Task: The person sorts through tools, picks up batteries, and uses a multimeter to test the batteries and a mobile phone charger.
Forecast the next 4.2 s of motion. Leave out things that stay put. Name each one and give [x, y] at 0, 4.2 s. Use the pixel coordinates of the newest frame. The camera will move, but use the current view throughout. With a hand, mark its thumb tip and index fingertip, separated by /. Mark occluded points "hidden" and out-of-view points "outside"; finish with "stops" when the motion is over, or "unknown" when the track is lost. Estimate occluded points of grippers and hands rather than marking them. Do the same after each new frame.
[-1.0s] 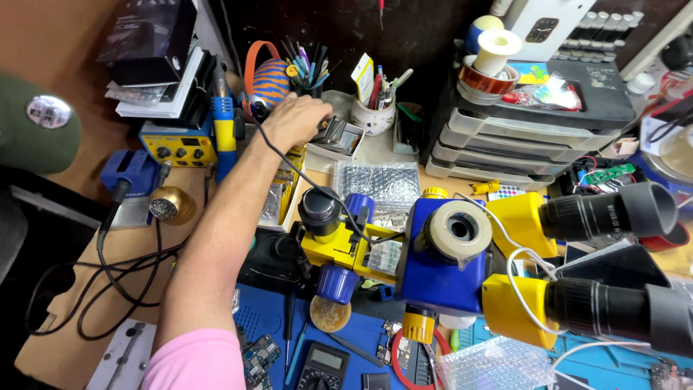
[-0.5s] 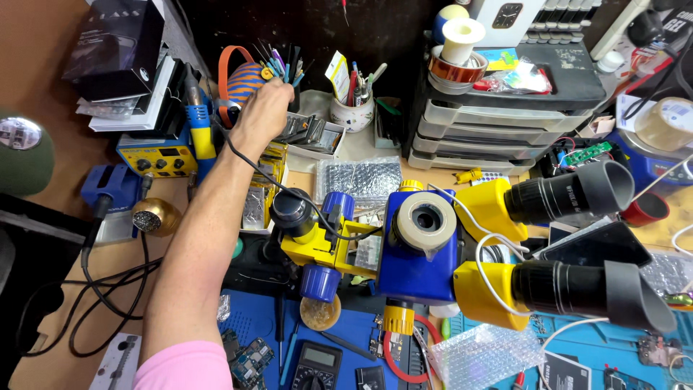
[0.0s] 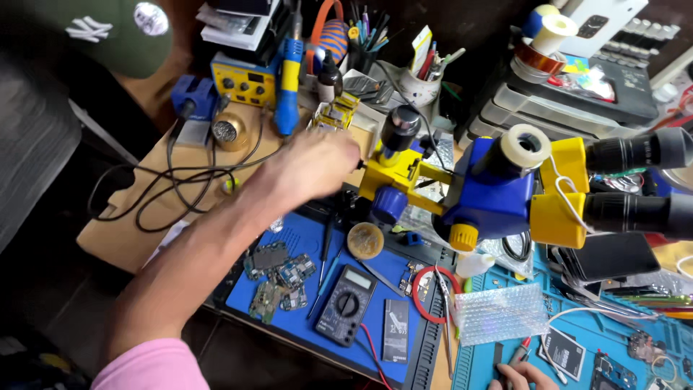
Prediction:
left hand: [326, 153]/[340, 158] outside

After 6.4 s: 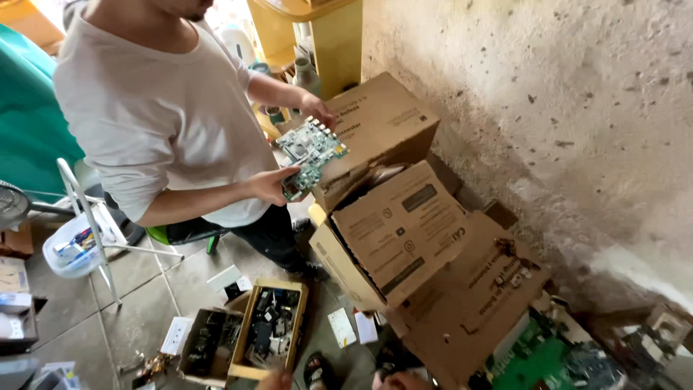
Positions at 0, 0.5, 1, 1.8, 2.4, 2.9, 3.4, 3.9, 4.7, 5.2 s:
clear plastic packets of parts: hidden hidden [352, 105] [352, 105] [352, 105] [352, 105] [352, 105] [362, 98] [324, 74] [283, 69]
right hand: [395, 364]/[392, 358] [419, 316]/[413, 312] [410, 281]/[416, 272] [407, 268]/[416, 255] [410, 226]/[416, 209] [393, 232]/[408, 218] [390, 227]/[406, 215] [387, 225]/[403, 215] [386, 219]/[402, 213] [384, 219]/[401, 213]

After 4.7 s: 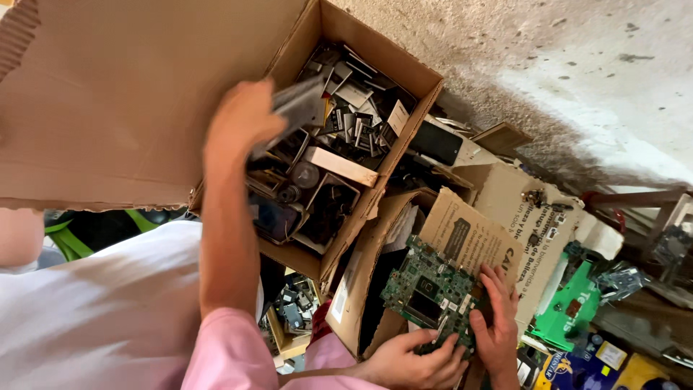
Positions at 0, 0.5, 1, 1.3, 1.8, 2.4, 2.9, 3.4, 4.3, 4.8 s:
clear plastic packets of parts: [295, 106] [234, 157] stops
black phone battery with green lettering: hidden hidden hidden [322, 88] [322, 90] [305, 100] [291, 110] stops
left hand: [267, 130]/[273, 118] [272, 117]/[294, 109] [295, 103]/[294, 94] [315, 92]/[312, 76] [320, 76]/[332, 71] [323, 105]/[319, 97] [356, 140]/[380, 114] [342, 153]/[373, 118] [354, 94]/[369, 80] [346, 95]/[371, 81]

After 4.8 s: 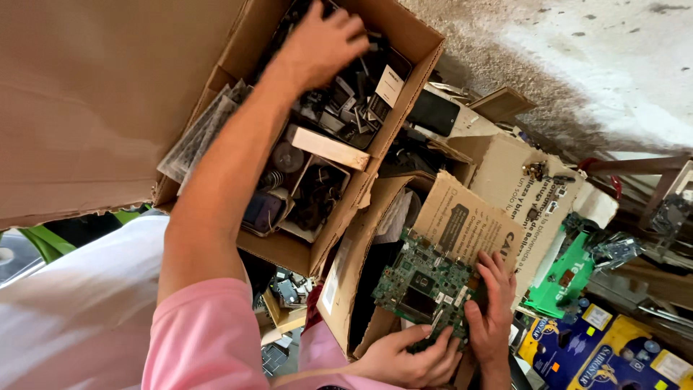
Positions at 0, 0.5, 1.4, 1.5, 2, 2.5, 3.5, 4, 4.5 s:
black phone battery with red logo: hidden hidden hidden hidden hidden hidden [372, 80] [397, 98] hidden
left hand: [333, 62]/[361, 44] [324, 38]/[321, 22] [372, 86]/[351, 71] [383, 98]/[354, 65] [297, 34]/[286, 27] [359, 83]/[345, 94] [360, 85]/[353, 99] [378, 105]/[376, 117] [297, 114]/[297, 129]

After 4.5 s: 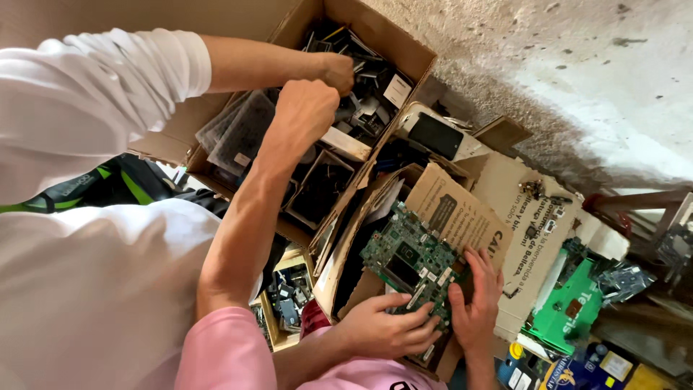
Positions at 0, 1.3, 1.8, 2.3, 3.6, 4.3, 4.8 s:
flat black phone battery: hidden hidden hidden [344, 49] [341, 99] [323, 102] hidden
dark gray phone battery with label: hidden outside outside outside outside outside [384, 33]
left hand: [316, 108]/[314, 117] [358, 90]/[358, 91] [366, 79]/[363, 74] [328, 51]/[328, 34] [326, 94]/[331, 76] [325, 82]/[333, 71] [392, 59]/[391, 49]

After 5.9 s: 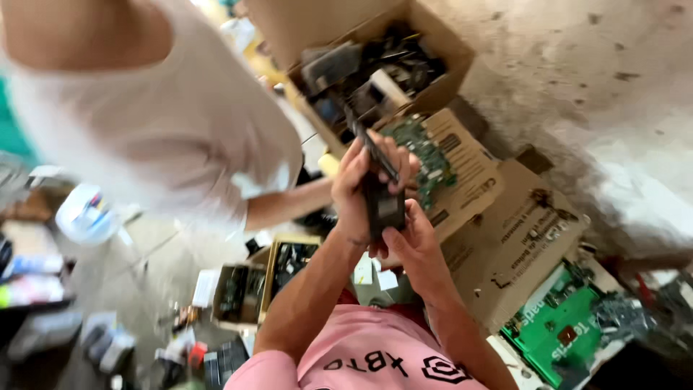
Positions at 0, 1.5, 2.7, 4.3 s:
flat black phone battery: [383, 208] outside outside outside
dark gray phone battery with label: [374, 152] outside outside outside
left hand: [367, 150]/[382, 154] outside outside outside
right hand: [383, 231]/[386, 215] outside outside unknown

